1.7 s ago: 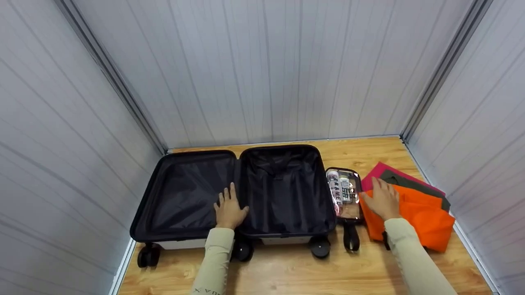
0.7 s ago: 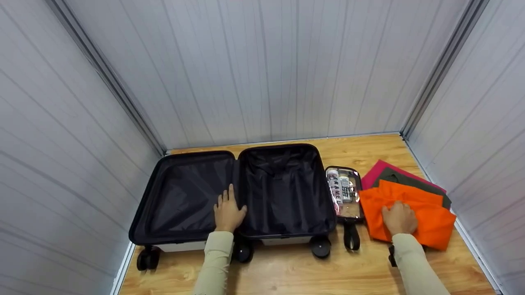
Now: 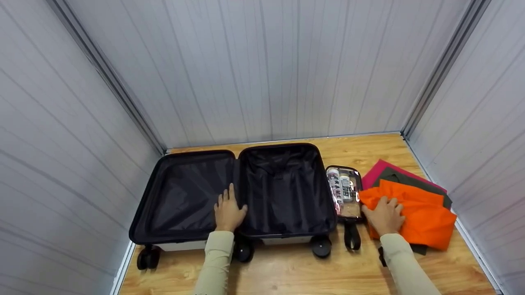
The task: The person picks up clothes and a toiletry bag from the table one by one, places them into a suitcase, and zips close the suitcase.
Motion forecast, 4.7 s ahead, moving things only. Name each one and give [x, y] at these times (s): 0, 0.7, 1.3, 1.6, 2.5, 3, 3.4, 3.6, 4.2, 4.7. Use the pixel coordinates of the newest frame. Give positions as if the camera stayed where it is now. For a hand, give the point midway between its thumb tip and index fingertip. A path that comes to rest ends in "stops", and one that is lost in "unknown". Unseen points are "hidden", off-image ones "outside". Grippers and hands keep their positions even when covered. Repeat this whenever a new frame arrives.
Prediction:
orange shirt: [415, 215] [417, 215] [417, 215] [416, 215] [420, 215] [420, 214] [420, 214] [421, 214] [421, 213] [427, 212]
right hand: [369, 203] [388, 200] [377, 202] [378, 203] [389, 202] [381, 207] [381, 203] [383, 204] [389, 203] [398, 199]

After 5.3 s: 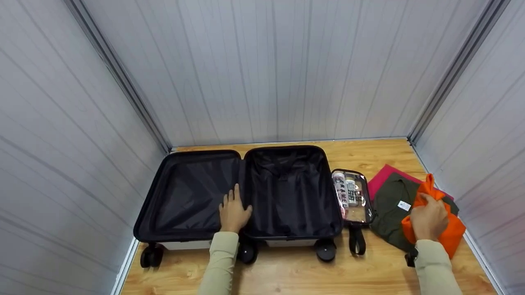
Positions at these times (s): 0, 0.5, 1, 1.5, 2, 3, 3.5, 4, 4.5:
orange shirt: [441, 218] [437, 206] [438, 200] [429, 187] [413, 182] [400, 172] [391, 170] [385, 167] [380, 165]
right hand: [420, 199] [433, 197] [442, 190] [435, 180] [422, 174] [409, 165] [401, 162] [394, 159] [389, 157]

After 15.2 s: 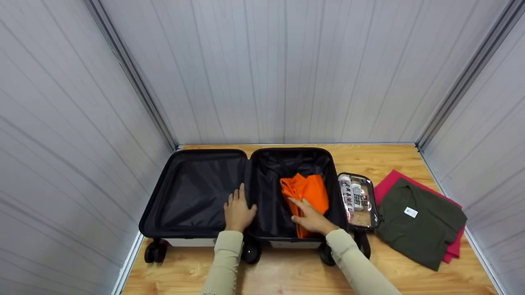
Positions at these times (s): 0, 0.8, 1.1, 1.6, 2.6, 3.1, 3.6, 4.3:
orange shirt: [307, 197] [304, 197] [303, 197] [302, 197] [298, 201] stops
right hand: [287, 206] [285, 213] [284, 214] [283, 216] [285, 214] [288, 216] [288, 217] [306, 200]

